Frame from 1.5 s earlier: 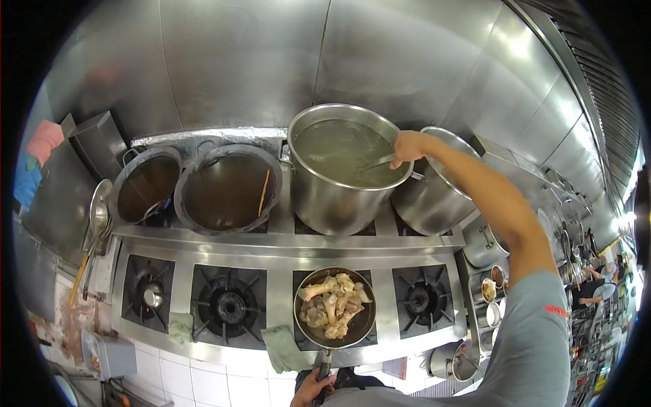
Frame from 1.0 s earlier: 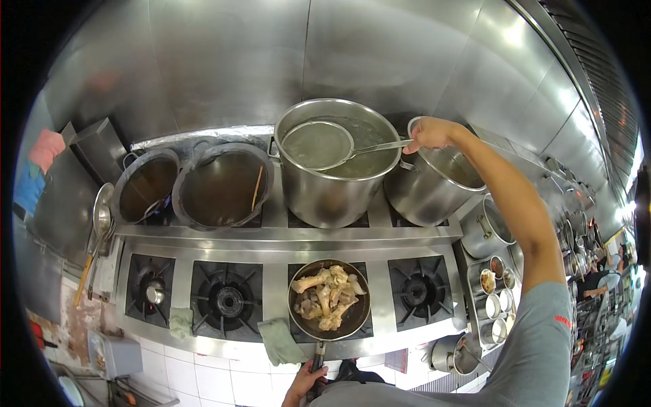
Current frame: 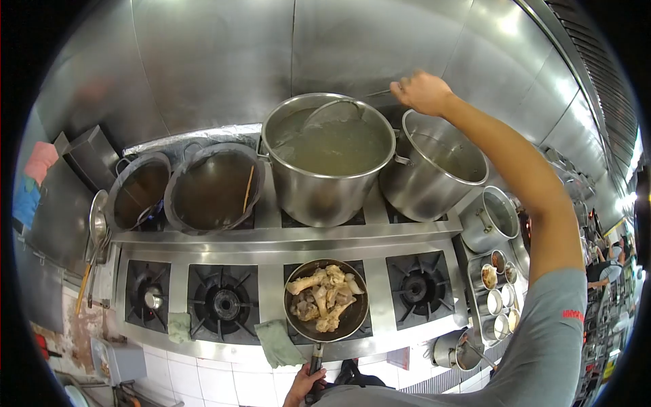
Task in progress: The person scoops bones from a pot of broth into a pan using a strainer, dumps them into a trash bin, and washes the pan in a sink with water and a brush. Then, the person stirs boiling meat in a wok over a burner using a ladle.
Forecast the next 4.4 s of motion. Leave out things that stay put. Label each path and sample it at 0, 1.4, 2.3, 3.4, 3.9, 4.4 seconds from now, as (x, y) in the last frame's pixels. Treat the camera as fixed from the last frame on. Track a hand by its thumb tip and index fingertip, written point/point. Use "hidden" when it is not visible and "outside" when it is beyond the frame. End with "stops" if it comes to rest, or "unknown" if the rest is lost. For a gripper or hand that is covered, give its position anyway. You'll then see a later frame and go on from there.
long-handled mesh strainer: (336, 115) (325, 136) (350, 119) (343, 297) (359, 296) (376, 245)
black-handled frying pan: (325, 301) (326, 301) (326, 303) (328, 318) (326, 306) (329, 304)
right hand: (408, 94)/(406, 85) (413, 142)/(426, 144) (454, 159)/(465, 165) (420, 335)/(415, 330) (421, 339)/(418, 332) (434, 341)/(433, 336)

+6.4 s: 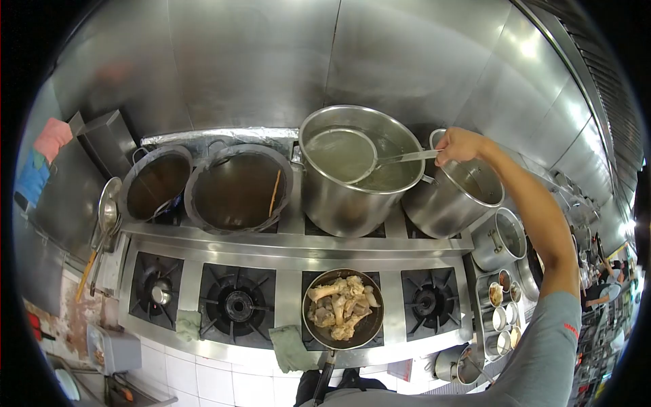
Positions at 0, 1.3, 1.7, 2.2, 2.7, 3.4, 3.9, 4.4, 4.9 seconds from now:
long-handled mesh strainer: (348, 157) (392, 172) (380, 287) (363, 307) (385, 273) (398, 247) (408, 103) (385, 152) (385, 173)
left hand: outside (290, 387)/(291, 387) (327, 386)/(322, 386) (327, 386)/(322, 385) (323, 386)/(321, 385) (280, 382)/(282, 386) (284, 395)/(282, 397) outside (284, 400)/(286, 399)
right hand: (439, 161)/(441, 160) (511, 215)/(512, 213) (468, 316)/(471, 307) (434, 348)/(429, 341) (453, 345)/(453, 335) (467, 342)/(457, 340) (494, 172)/(494, 166) (419, 153)/(415, 147) (414, 166)/(411, 165)

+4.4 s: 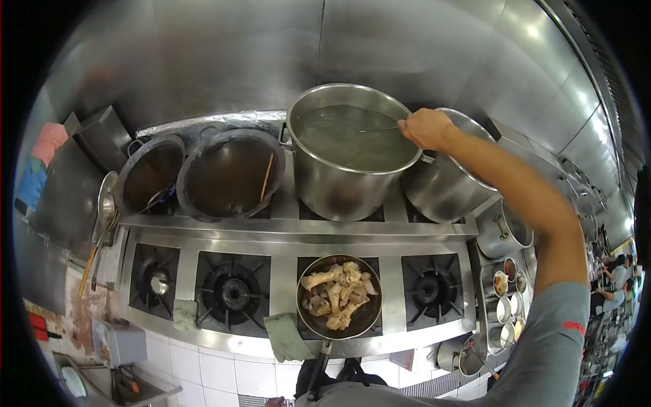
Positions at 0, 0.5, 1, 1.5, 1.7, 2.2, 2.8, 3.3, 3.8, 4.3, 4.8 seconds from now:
long-handled mesh strainer: (378, 130) (379, 153) (344, 131) (363, 101) (368, 73) (386, 123) (352, 123) (384, 89) (387, 120) (354, 151) (373, 121)
right hand: (415, 131)/(411, 124) (410, 145)/(407, 143) (447, 140)/(445, 137) (461, 122)/(475, 122) (464, 92)/(474, 86) (471, 115)/(475, 101) (431, 135)/(448, 129) (476, 116)/(489, 112) (467, 118)/(472, 107) (444, 156)/(455, 151) (451, 142)/(463, 144)

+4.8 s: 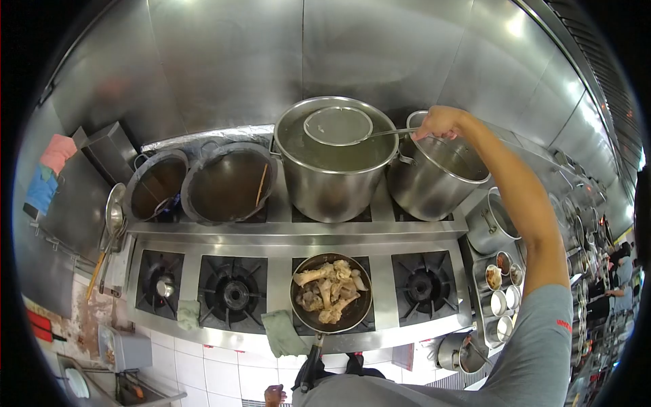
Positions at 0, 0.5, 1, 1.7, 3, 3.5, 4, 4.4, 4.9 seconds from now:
long-handled mesh strainer: (344, 127) (364, 118) (381, 138) (382, 317) (127, 395) (96, 377) (73, 339) (80, 330) (93, 332)
black-handled frying pan: (331, 294) (331, 294) (333, 295) (342, 317) outside (128, 393) (95, 368) (90, 358) (100, 354)
pile of boiled bones: (329, 289) (329, 289) (329, 289) (342, 323) outside (112, 406) (78, 374) (70, 355) (77, 348)
left hand: (279, 385)/(280, 387) (277, 371)/(277, 372) (329, 363)/(327, 361) (350, 383)/(343, 383) outside outside (117, 389)/(118, 393) (110, 377)/(111, 380) (117, 379)/(117, 378)
right hand: (415, 138)/(427, 140) (444, 150)/(464, 151) (436, 197)/(450, 197) (433, 357)/(439, 345) outside (122, 379)/(124, 372) (94, 346)/(96, 340) (92, 326)/(93, 318) (106, 329)/(106, 325)

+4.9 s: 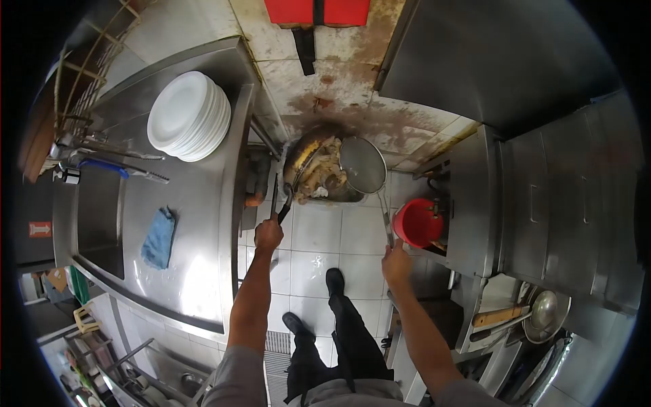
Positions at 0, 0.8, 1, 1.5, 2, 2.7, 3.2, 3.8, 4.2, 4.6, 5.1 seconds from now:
long-handled mesh strainer: (363, 169) (337, 165) (327, 156) (339, 161) (336, 149) (396, 188) (410, 157) (385, 166) (326, 167) (363, 170) (356, 109)
black-handled frying pan: (310, 161) (307, 148) (309, 145) (305, 144) (304, 156) (323, 177) (320, 179) (308, 175) (311, 182) (297, 165) (298, 216)
left hand: (275, 226)/(274, 220) (262, 225)/(263, 221) (264, 223)/(265, 219) (264, 233)/(263, 227) (272, 243)/(266, 236) (290, 251)/(287, 234) (287, 258)/(282, 242) (309, 269)/(304, 261) (293, 264)/(290, 258) (290, 248)/(283, 247) (303, 301)/(302, 297)
right hand: (389, 248)/(396, 246) (397, 248)/(395, 230) (394, 231)/(388, 216) (402, 238)/(397, 225) (422, 259)/(422, 239) (413, 280)/(416, 274) (420, 271)/(423, 268) (415, 283)/(420, 277) (432, 232)/(425, 218) (439, 230)/(435, 216) (408, 248)/(410, 230)

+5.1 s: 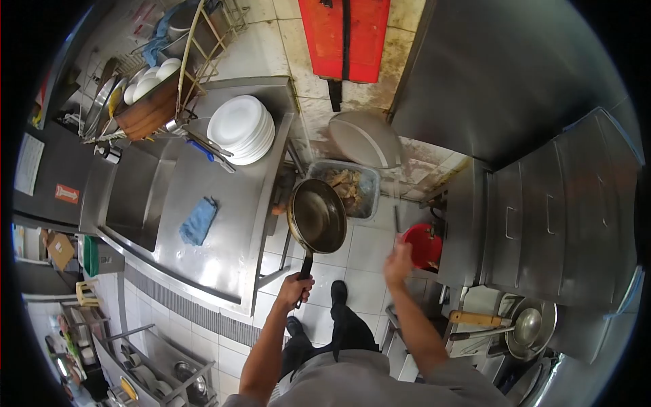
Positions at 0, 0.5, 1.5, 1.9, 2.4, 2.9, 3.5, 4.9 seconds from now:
long-handled mesh strainer: (367, 142) (396, 173) (235, 264) (162, 232) (131, 185) (127, 175) (121, 176) (106, 165)
black-handled frying pan: (317, 216) (324, 218) (106, 298) (85, 270) (91, 225) (113, 190) (126, 188) (128, 185)
left hand: (312, 282)/(311, 279) (310, 288)/(309, 284) (145, 364)/(144, 355) (110, 321)/(111, 316) (103, 276)/(105, 273) (111, 232)/(113, 231) (119, 218)/(119, 218) (120, 216)/(119, 216)
right hand: (398, 250)/(400, 235) (407, 274)/(409, 272) (277, 353)/(278, 353) (212, 330)/(216, 332) (149, 214)/(151, 217) (130, 223)/(134, 226) (129, 206)/(130, 208) (112, 190)/(112, 185)

